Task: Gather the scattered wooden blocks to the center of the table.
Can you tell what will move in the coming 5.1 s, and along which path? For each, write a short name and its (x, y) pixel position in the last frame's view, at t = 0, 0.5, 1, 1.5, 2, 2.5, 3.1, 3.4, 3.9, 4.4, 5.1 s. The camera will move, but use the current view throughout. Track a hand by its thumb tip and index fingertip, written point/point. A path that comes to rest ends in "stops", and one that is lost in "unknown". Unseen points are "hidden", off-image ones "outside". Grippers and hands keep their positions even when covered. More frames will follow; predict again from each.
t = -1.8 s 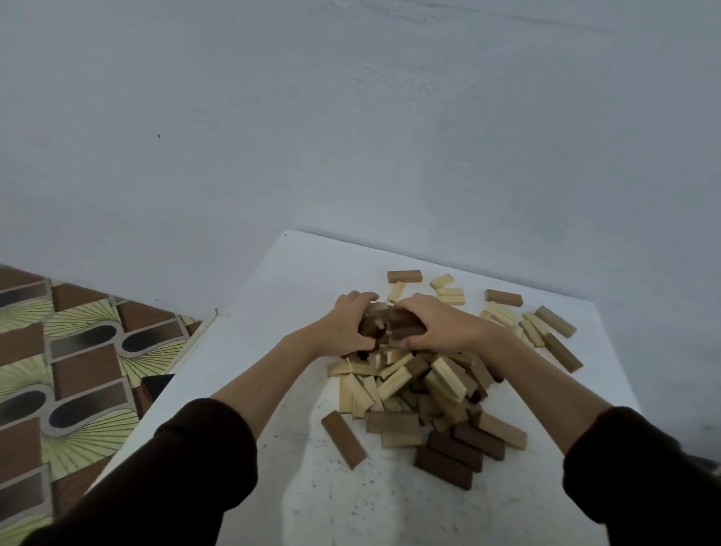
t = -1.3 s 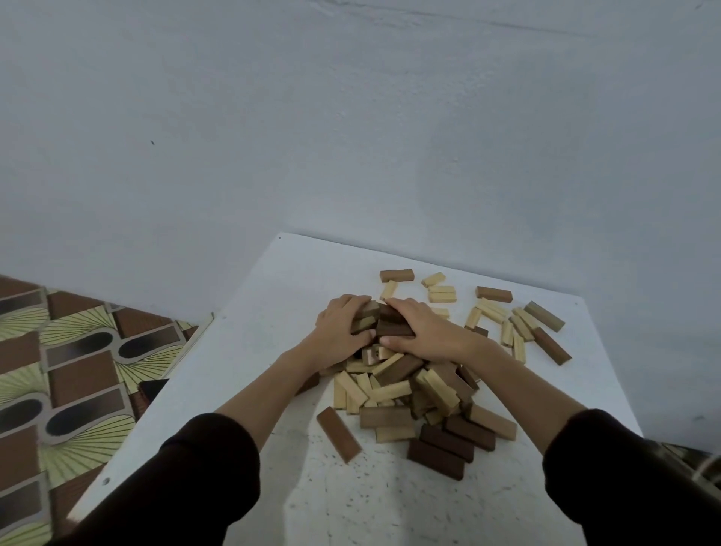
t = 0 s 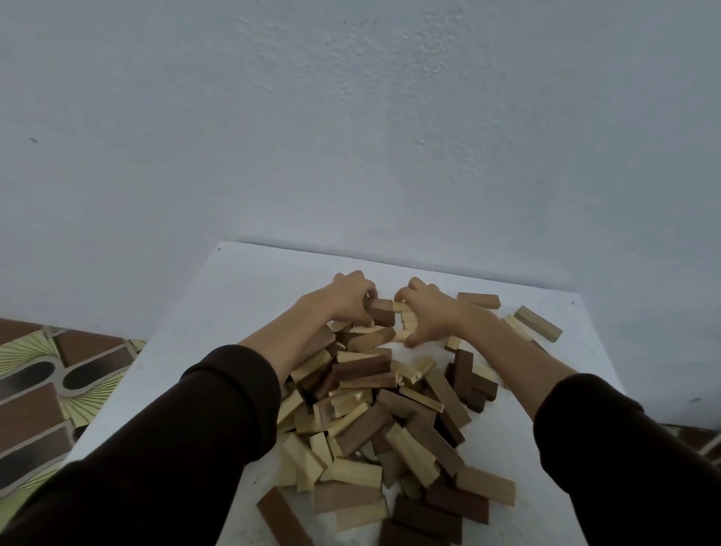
pile of light and dark wooden blocks: (377, 417) (377, 417) (377, 417) (377, 417) (377, 417) (377, 417) (377, 417) (377, 417) (377, 417) (377, 417) (368, 398)
small handful of light and brown blocks: hidden hidden hidden (481, 317) (480, 315) (492, 318) (474, 323) (467, 325) (432, 295) (348, 359) (327, 380)
handful of light wooden blocks: (519, 329) (519, 329) (519, 329) (522, 332) (514, 334) (518, 331) (515, 339) (511, 345) (488, 328) (384, 415) (357, 424)
left hand: (374, 320)/(375, 294) (366, 322)/(379, 313) (391, 319)/(388, 298) (460, 324)/(472, 286) (451, 328)/(450, 276) (473, 328)/(512, 277) (477, 339)/(472, 305) (469, 339)/(460, 307) (437, 311)/(429, 274) (355, 379)/(352, 324) (339, 387)/(333, 339)
right hand: (401, 343)/(394, 296) (395, 363)/(391, 336) (419, 342)/(420, 317) (496, 335)/(537, 301) (485, 349)/(519, 304) (487, 348)/(522, 304) (494, 345)/(516, 313) (490, 350)/(512, 318) (462, 334)/(486, 298) (370, 400)/(388, 345) (349, 411)/(375, 344)

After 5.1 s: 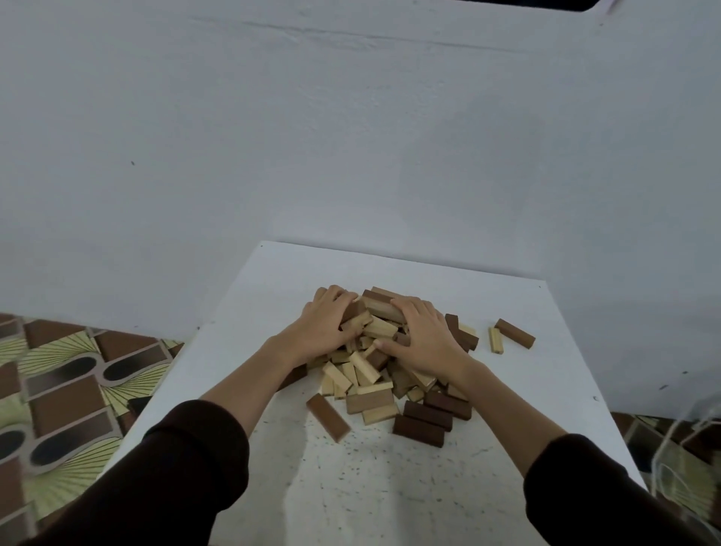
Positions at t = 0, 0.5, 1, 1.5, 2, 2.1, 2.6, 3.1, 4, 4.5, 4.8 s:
pile of light and dark wooden blocks: (381, 355) (378, 359) (378, 359) (378, 359) (378, 359) (378, 359) (379, 348) (382, 351) (386, 331) (388, 318) (389, 314)
handful of light wooden blocks: (383, 315) (412, 301) (412, 301) hidden hidden hidden hidden hidden hidden hidden hidden
pair of light and brown blocks: (507, 335) (503, 330) (500, 328) (424, 307) (377, 312) (377, 314) (376, 324) hidden hidden hidden hidden
brown wooden block: (328, 417) (328, 417) (328, 417) (328, 417) (328, 417) (328, 417) (332, 419) (334, 415) (343, 382) (348, 361) (347, 356)
left hand: (365, 323)/(359, 294) (394, 305)/(392, 283) (465, 316)/(467, 302) (407, 280)/(405, 278) (325, 300)/(320, 288) (326, 316)/(315, 295) (343, 402)/(323, 321) (357, 433)/(336, 340) (365, 391)/(356, 334) (368, 371)/(360, 317) (369, 370)/(361, 310)
right hand: (373, 334)/(389, 296) (483, 329)/(495, 310) (499, 324)/(508, 319) (416, 307)/(420, 289) (366, 325)/(367, 298) (367, 328)/(368, 296) (379, 358)/(412, 297) (371, 429)/(405, 359) (372, 390)/(404, 338) (377, 370)/(406, 324) (378, 368)/(406, 319)

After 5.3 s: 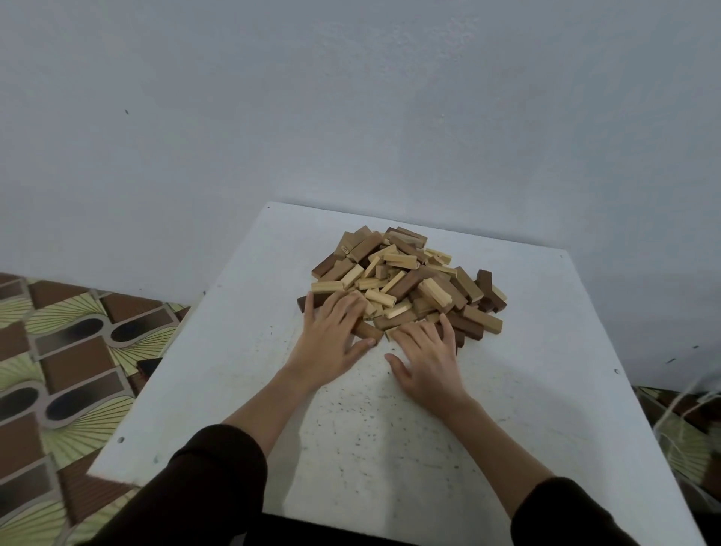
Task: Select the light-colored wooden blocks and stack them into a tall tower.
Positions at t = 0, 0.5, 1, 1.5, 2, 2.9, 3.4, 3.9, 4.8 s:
light wooden block: (395, 332) (396, 345) (395, 350) (395, 374) (395, 374) (397, 370) (405, 375) (409, 391) (409, 399)
light wooden block: hidden (355, 307) (358, 311) (372, 370) (382, 371) (380, 370) (393, 382) (396, 389) (398, 399)
light wooden block: (381, 297) (381, 297) (381, 297) (381, 297) (379, 299) (417, 371) (418, 385) (422, 394) (423, 402)
left hand: (376, 333)/(363, 302) (370, 331)/(359, 318) (369, 319)/(358, 312) (378, 386)/(383, 335) (390, 385)/(395, 331) (408, 387)/(395, 332) (403, 407)/(392, 329) (415, 415)/(408, 345) (411, 421)/(410, 347)
right hand: (390, 352)/(394, 338) (387, 354)/(404, 340) (389, 363)/(397, 335) (405, 365)/(401, 342) (382, 297)/(389, 289) (414, 377)/(421, 365) (411, 404)/(421, 352) (406, 406)/(417, 353) (406, 417)/(414, 359)

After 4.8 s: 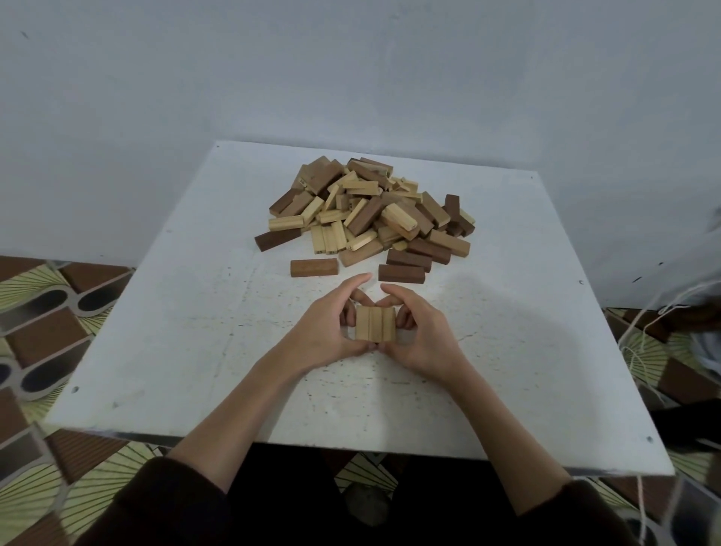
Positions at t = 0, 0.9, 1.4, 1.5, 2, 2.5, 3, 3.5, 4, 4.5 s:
light wooden block: (286, 223) (286, 223) (286, 223) (286, 223) (293, 225) (297, 218) (291, 227) (258, 305) (257, 311) (269, 305)
light wooden block: (362, 240) (362, 240) (362, 240) (362, 240) (362, 245) (381, 232) (401, 219) (283, 295) (275, 299) (272, 293)
left hand: (378, 344)/(374, 272) (380, 345)/(375, 274) (384, 351)/(372, 272) (383, 343)/(370, 273) (279, 227)/(284, 210) (289, 220)/(282, 215) (309, 226)/(301, 202) (254, 277)/(264, 279) (243, 320)/(260, 277) (269, 309)/(265, 261)
right hand: (373, 341)/(379, 285) (377, 343)/(379, 287) (373, 347)/(382, 281) (372, 342)/(382, 282) (377, 246)/(355, 231) (382, 196)/(372, 204) (408, 217)/(417, 212) (278, 293)/(293, 292) (300, 290)/(288, 263) (297, 285)/(288, 258)

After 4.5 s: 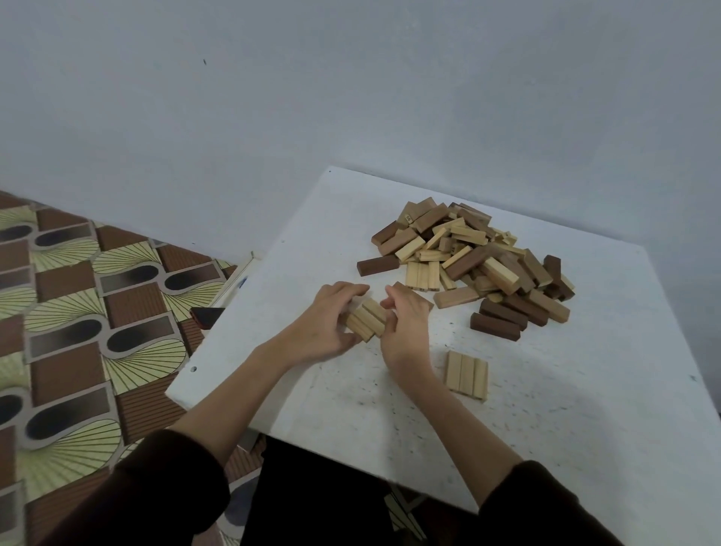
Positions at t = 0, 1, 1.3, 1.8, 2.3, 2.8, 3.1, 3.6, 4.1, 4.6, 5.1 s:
light wooden block: (359, 328) (369, 334) (368, 332) (369, 332) (369, 332) (368, 331) (369, 332) (402, 331) (469, 377) (469, 384) (468, 370)
light wooden block: (370, 319) (369, 324) (370, 322) (370, 322) (370, 321) (369, 320) (369, 321) (400, 320) (469, 365) (469, 371) (470, 358)
light wooden block: (376, 308) (372, 314) (370, 311) (371, 311) (370, 310) (370, 309) (370, 310) (400, 309) (470, 355) (472, 359) (472, 347)
left hand: (364, 333)/(368, 287) (378, 339)/(369, 286) (375, 338)/(368, 283) (377, 338)/(369, 283) (375, 336)/(367, 282) (376, 337)/(367, 284) (372, 337)/(364, 282) (409, 340)/(397, 275) (482, 389)/(475, 318) (473, 396)/(471, 321) (469, 382)/(467, 307)
right hand: (393, 316)/(387, 288) (397, 327)/(390, 293) (396, 326)/(392, 296) (393, 326)/(390, 297) (398, 327)/(395, 298) (392, 327)/(391, 299) (397, 324)/(394, 297) (402, 336)/(405, 288) (467, 387)/(475, 336) (463, 396)/(476, 340) (464, 379)/(482, 320)

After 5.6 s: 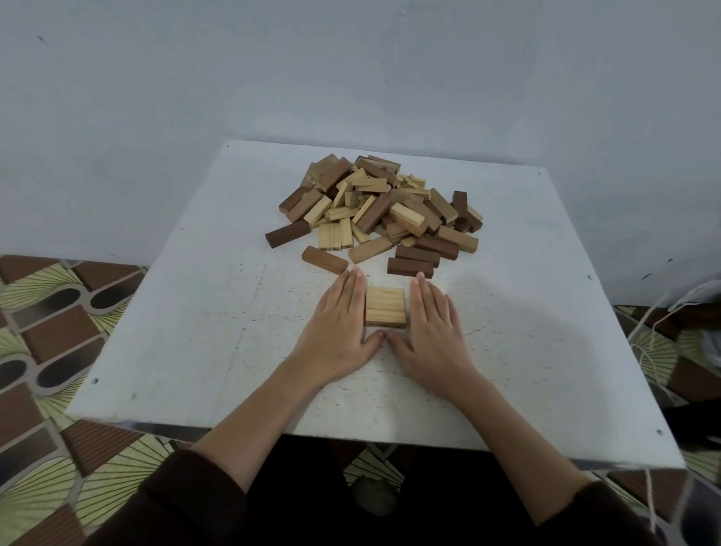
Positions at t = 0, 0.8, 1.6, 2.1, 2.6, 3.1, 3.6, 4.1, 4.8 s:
left hand: (388, 325)/(361, 265) (385, 323)/(359, 269) (386, 323)/(359, 272) (380, 322)/(361, 272) (380, 321)/(361, 272) (380, 321)/(360, 272) (346, 305)/(354, 275) (328, 251)/(327, 256) (336, 259)/(337, 228)
right hand: (388, 326)/(415, 275) (399, 324)/(410, 281) (395, 321)/(410, 280) (399, 322)/(410, 278) (399, 320)/(408, 278) (400, 322)/(407, 279) (415, 296)/(408, 274) (367, 238)/(353, 242) (348, 250)/(334, 216)

